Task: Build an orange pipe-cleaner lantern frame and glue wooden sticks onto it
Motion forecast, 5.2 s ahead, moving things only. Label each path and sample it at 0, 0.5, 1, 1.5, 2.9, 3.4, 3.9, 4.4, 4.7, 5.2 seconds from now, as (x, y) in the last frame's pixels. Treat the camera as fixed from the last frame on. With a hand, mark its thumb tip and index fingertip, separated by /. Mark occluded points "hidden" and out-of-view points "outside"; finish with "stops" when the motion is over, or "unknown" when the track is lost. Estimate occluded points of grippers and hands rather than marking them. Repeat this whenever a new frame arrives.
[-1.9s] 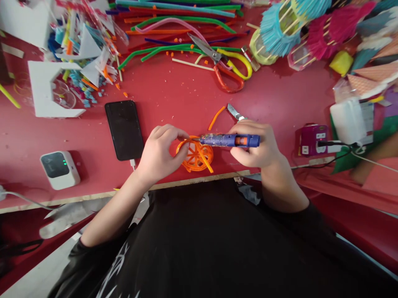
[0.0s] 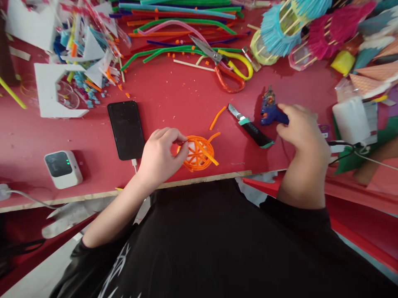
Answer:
orange pipe-cleaner lantern frame: (197, 154) (198, 153) (200, 155) (202, 153) (204, 154) (208, 156) stops
left hand: (182, 144)/(184, 146) (180, 146)/(181, 148) (184, 155)/(184, 159) (188, 155)/(185, 160) (196, 147)/(197, 148) (196, 148)/(198, 152) (201, 149)/(202, 154) stops
right hand: (273, 120)/(271, 111) (201, 152)/(202, 142) (206, 145)/(202, 149) (204, 143)/(204, 149) (210, 141)/(207, 139) (213, 143)/(209, 145) (212, 146)/(211, 150) (214, 146)/(211, 150) (214, 147)/(213, 151) (213, 156)/(212, 161)

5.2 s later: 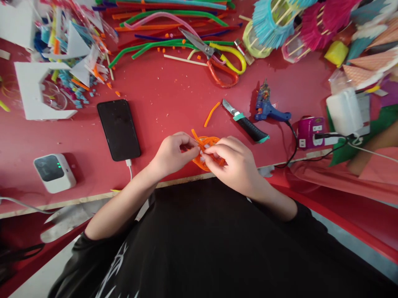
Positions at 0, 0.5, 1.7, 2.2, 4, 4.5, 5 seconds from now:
blue hot glue gun: (267, 108) (267, 108) (267, 108) (267, 108) hidden (241, 151) (240, 151)
right hand: (208, 153)/(207, 158) (201, 142)/(199, 144) (204, 141)/(207, 140) (206, 158)/(215, 157) unknown

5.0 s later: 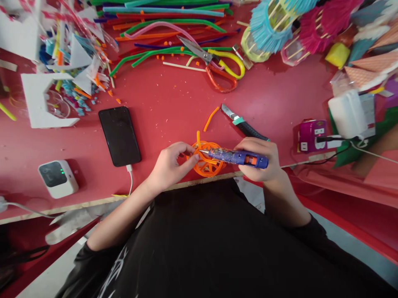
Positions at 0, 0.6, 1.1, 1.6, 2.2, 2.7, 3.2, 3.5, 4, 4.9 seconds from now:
orange pipe-cleaner lantern frame: (208, 159) (208, 159) (206, 158) (204, 159) (204, 160) (204, 161) (203, 162) (201, 162) (201, 162) (194, 151)
blue hot glue gun: (239, 157) (264, 148) (263, 118) stops
left hand: (198, 156)/(196, 158) (196, 155)/(194, 157) (195, 153)/(192, 156) (194, 153)/(193, 156) (195, 154)/(193, 158) (199, 151)/(197, 155) (198, 151)/(196, 155) (196, 149)/(195, 156) (200, 152)/(196, 160) (164, 125)/(173, 130)
right hand: (241, 162)/(238, 160) (261, 153)/(255, 141) (269, 119)/(265, 103) (210, 153)/(205, 161) (210, 149)/(210, 152) (206, 150)/(208, 148) (203, 149)/(206, 149) (200, 149)/(205, 152) (200, 151)/(205, 154) (201, 142)/(206, 144)

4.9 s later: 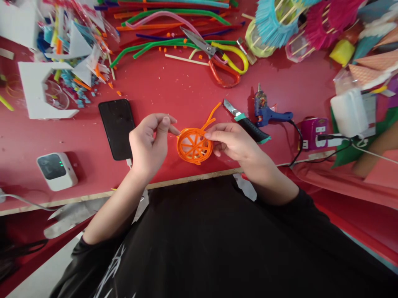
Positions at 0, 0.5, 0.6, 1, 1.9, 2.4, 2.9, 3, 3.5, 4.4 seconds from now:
orange pipe-cleaner lantern frame: (195, 146) (195, 148) (195, 150) (194, 151) (186, 148) stops
scissors with red and yellow handles: (216, 55) (216, 55) (216, 55) (216, 55) (215, 55) (238, 75) (237, 134) (237, 134) (233, 130) (231, 136)
left hand: (165, 118)/(175, 124) (193, 135)/(193, 138) (196, 138)/(195, 141) (194, 139)/(191, 142) (182, 136)/(181, 137) (184, 135)/(183, 141) stops
right hand: (202, 137)/(207, 139) (201, 138)/(205, 140) (201, 139)/(204, 142) (243, 121)/(243, 117) (223, 81)/(225, 71) (234, 96)/(251, 84) (241, 149)/(254, 138) (241, 149)/(253, 138) (242, 136)/(252, 132) (239, 145)/(253, 138)

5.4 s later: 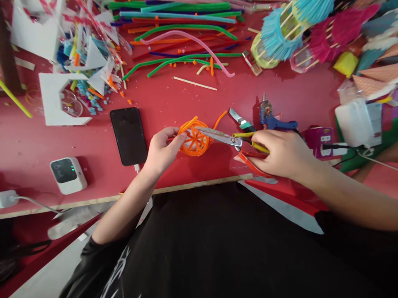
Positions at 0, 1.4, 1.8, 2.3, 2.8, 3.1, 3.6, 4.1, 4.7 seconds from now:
orange pipe-cleaner lantern frame: (193, 138) (200, 141) (201, 140) (198, 140) (196, 138) (193, 137) (191, 137) (190, 143) (180, 148)
scissors with red and yellow handles: (241, 144) (234, 150) (235, 151) (237, 138) (230, 72) (218, 75) stops
short orange pipe-cleaner offcut: hidden hidden hidden hidden (179, 126) (179, 126) (179, 126) (179, 126) (165, 95)
left hand: (184, 135)/(186, 139) (189, 141)/(191, 143) (190, 141)/(191, 144) (186, 140)/(186, 145) (186, 137)/(184, 144) (182, 135)/(180, 142) (178, 129)/(175, 140) (179, 138)/(174, 149) (168, 145)/(166, 155)
right hand: (236, 157)/(256, 153) (235, 157)/(253, 156) (234, 156)/(251, 157) (231, 149)/(256, 148) (231, 93)/(233, 80) (218, 91)/(220, 81) (205, 137)/(207, 132) (205, 135)/(207, 136) (173, 96)/(168, 100)

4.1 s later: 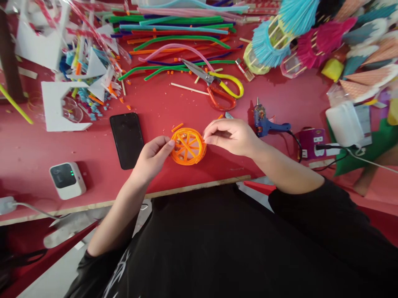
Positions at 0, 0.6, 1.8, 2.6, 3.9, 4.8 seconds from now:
orange pipe-cleaner lantern frame: (188, 147) (178, 152) (174, 147) (179, 151) (174, 148) (178, 150)
scissors with red and yellow handles: (214, 82) (214, 82) (225, 135) (218, 158) (221, 154) (214, 157)
short orange pipe-cleaner offcut: (178, 127) (164, 101) (160, 82) stops
left hand: (177, 142)/(173, 152) (167, 148)/(164, 158) (185, 143)/(174, 124) (187, 145)/(173, 128) (170, 137)/(172, 134) (172, 137)/(172, 138)
right hand: (202, 139)/(204, 139) (171, 102)/(166, 106) (216, 148)/(235, 149) (212, 170)/(231, 169) (211, 165)/(232, 166) (204, 166)/(225, 165)

